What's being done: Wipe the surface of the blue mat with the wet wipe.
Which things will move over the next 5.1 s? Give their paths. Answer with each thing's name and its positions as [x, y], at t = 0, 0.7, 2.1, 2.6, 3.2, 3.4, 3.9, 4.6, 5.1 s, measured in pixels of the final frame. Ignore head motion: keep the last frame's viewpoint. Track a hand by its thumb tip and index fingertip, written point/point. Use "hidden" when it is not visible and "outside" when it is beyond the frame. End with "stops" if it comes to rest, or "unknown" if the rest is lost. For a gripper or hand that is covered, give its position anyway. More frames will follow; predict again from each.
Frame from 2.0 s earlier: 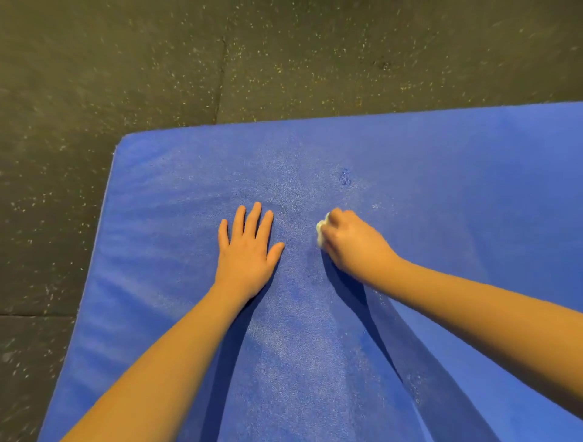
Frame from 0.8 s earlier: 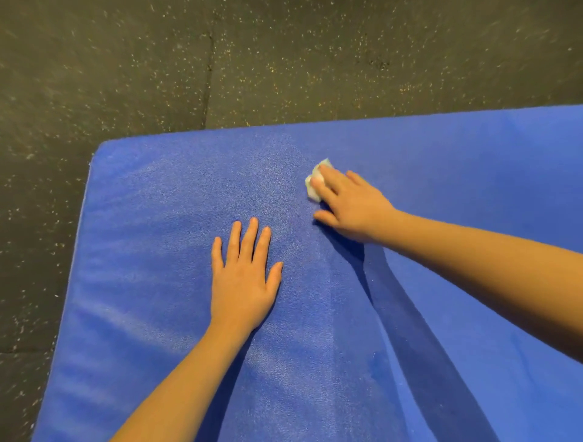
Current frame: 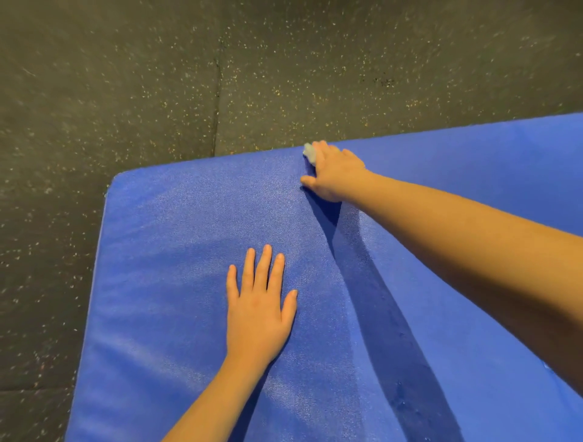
crumpled white wet wipe: [311, 153] [286, 174] [343, 180] [356, 196] [354, 226] [367, 230] [351, 287] [363, 344] [380, 302]
left hand: [290, 289]/[276, 260] [289, 289]/[276, 262] [287, 289]/[275, 261] [287, 289]/[275, 261] [288, 292]/[273, 266] [302, 318]/[284, 287] [307, 353]/[288, 321] [311, 363]/[289, 328] [315, 395]/[291, 358]
right hand: [301, 177]/[311, 149] [292, 208]/[298, 193] [339, 205]/[338, 183] [353, 215]/[356, 212] [362, 228]/[362, 224] [376, 229]/[380, 238] [362, 293]/[372, 298] [374, 351]/[366, 355] [382, 302]/[384, 300]

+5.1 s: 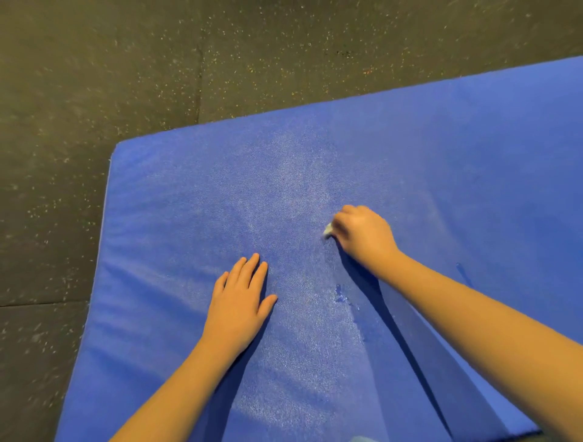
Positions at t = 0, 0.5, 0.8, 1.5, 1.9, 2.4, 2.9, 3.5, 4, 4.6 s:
crumpled white wet wipe: [329, 230] [322, 285] [335, 283] [349, 334] [339, 377] [379, 440] [431, 409] [385, 406] outside [288, 399]
blue gym mat: [364, 273] [364, 273] [364, 273] [364, 273] [364, 273] [364, 273] [364, 273] [354, 263] [305, 275] [305, 275]
left hand: [273, 297]/[259, 278] [278, 330]/[262, 295] [277, 346]/[262, 298] [282, 371]/[265, 318] [282, 368]/[264, 324] [295, 384]/[282, 339] outside/[325, 365] outside/[244, 431] outside/[204, 429] [230, 432]/[225, 365]
right hand: [329, 228]/[333, 229] [322, 291]/[323, 295] [340, 284]/[338, 286] [353, 333]/[351, 333] [343, 376]/[338, 374] outside outside/[427, 405] [421, 427]/[385, 419] outside [290, 410]/[302, 404]

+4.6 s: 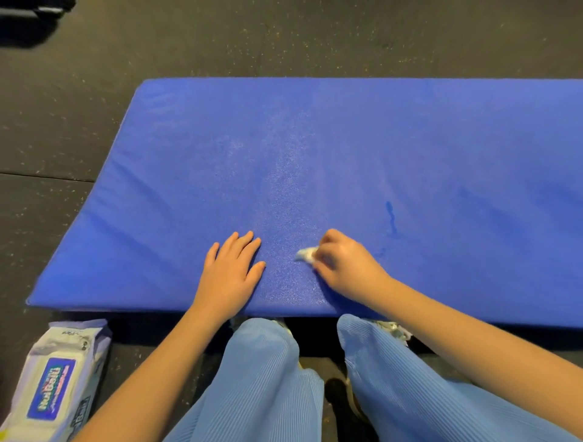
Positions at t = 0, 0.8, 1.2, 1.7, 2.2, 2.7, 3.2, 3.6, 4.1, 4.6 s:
crumpled white wet wipe: [307, 255] [297, 245] [292, 248] [312, 211] [323, 193] [300, 208] [320, 154] [329, 140] [295, 151] [306, 114]
left hand: [262, 262]/[257, 237] [273, 245]/[265, 229] [271, 247]/[266, 238] [278, 227]/[270, 212] [276, 228]/[269, 212] [283, 213]/[274, 201] [280, 204]/[272, 195] [280, 203]/[273, 192] [280, 188]/[273, 178] [280, 188]/[273, 177]
right hand: [308, 260]/[316, 263] [299, 251]/[310, 260] [294, 256]/[303, 261] [316, 213]/[329, 221] [323, 198]/[333, 210] [301, 215]/[317, 221] [323, 158]/[333, 168] [331, 148]/[338, 152] [301, 156]/[302, 160] [304, 124]/[311, 127]

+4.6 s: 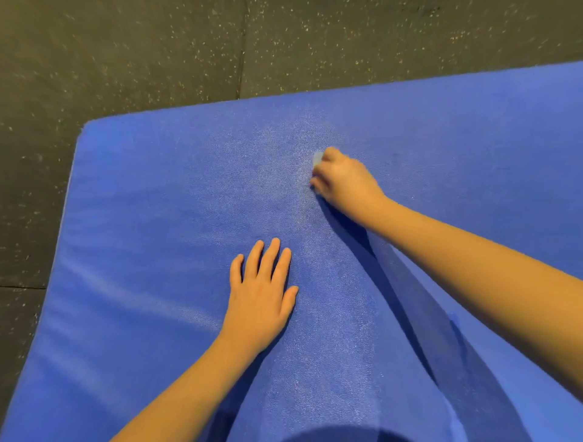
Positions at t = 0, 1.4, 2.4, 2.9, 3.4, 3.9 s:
crumpled white wet wipe: [318, 159] [342, 98] [372, 102] [344, 163] [377, 147] [354, 190]
left hand: [292, 286]/[280, 258] [315, 231]/[287, 172] [316, 233]/[287, 171] [315, 232]/[287, 170] [314, 232]/[286, 171] [324, 242]/[296, 190]
right hand: [317, 176]/[327, 176] [361, 97]/[356, 106] [388, 101]/[394, 112] [351, 168]/[360, 174] [385, 143]/[388, 145] [352, 197]/[359, 205]

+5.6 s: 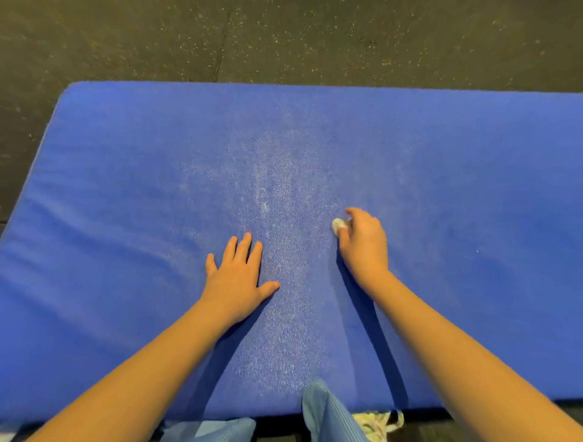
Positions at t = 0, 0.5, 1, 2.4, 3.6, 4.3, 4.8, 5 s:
crumpled white wet wipe: [340, 226] [299, 287] [314, 317] [375, 364] [381, 257] [371, 238] [349, 234] [359, 221]
left hand: [279, 278]/[259, 236] [273, 306]/[256, 262] [269, 331]/[254, 279] [268, 321]/[251, 282] [275, 332]/[256, 282] [275, 316]/[255, 295] [276, 301]/[264, 269] [272, 301]/[257, 280]
right hand: [341, 224]/[346, 221] [299, 289]/[316, 297] [312, 316]/[323, 319] [379, 366]/[382, 371] [388, 261]/[387, 268] [377, 234]/[387, 250] [352, 241]/[350, 234] [366, 223]/[369, 227]

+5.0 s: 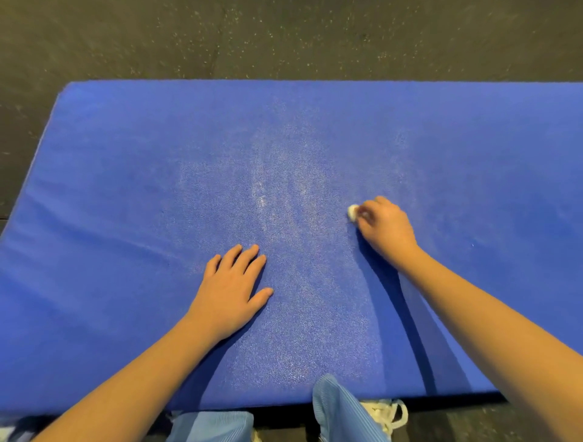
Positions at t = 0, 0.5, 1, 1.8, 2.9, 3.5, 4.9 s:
crumpled white wet wipe: [353, 212] [361, 190] [324, 204] [326, 171] [339, 114] [311, 89] [361, 147]
left hand: [267, 290]/[254, 271] [268, 253]/[261, 223] [277, 227]/[264, 211] [286, 190]/[281, 149] [307, 153]/[293, 140] [305, 153]/[291, 138] [320, 173]/[308, 157]
right hand: [361, 214]/[364, 217] [365, 197]/[361, 205] [327, 208]/[337, 213] [332, 174]/[341, 179] [345, 121]/[349, 125] [322, 101]/[319, 105] [367, 152]/[370, 157]

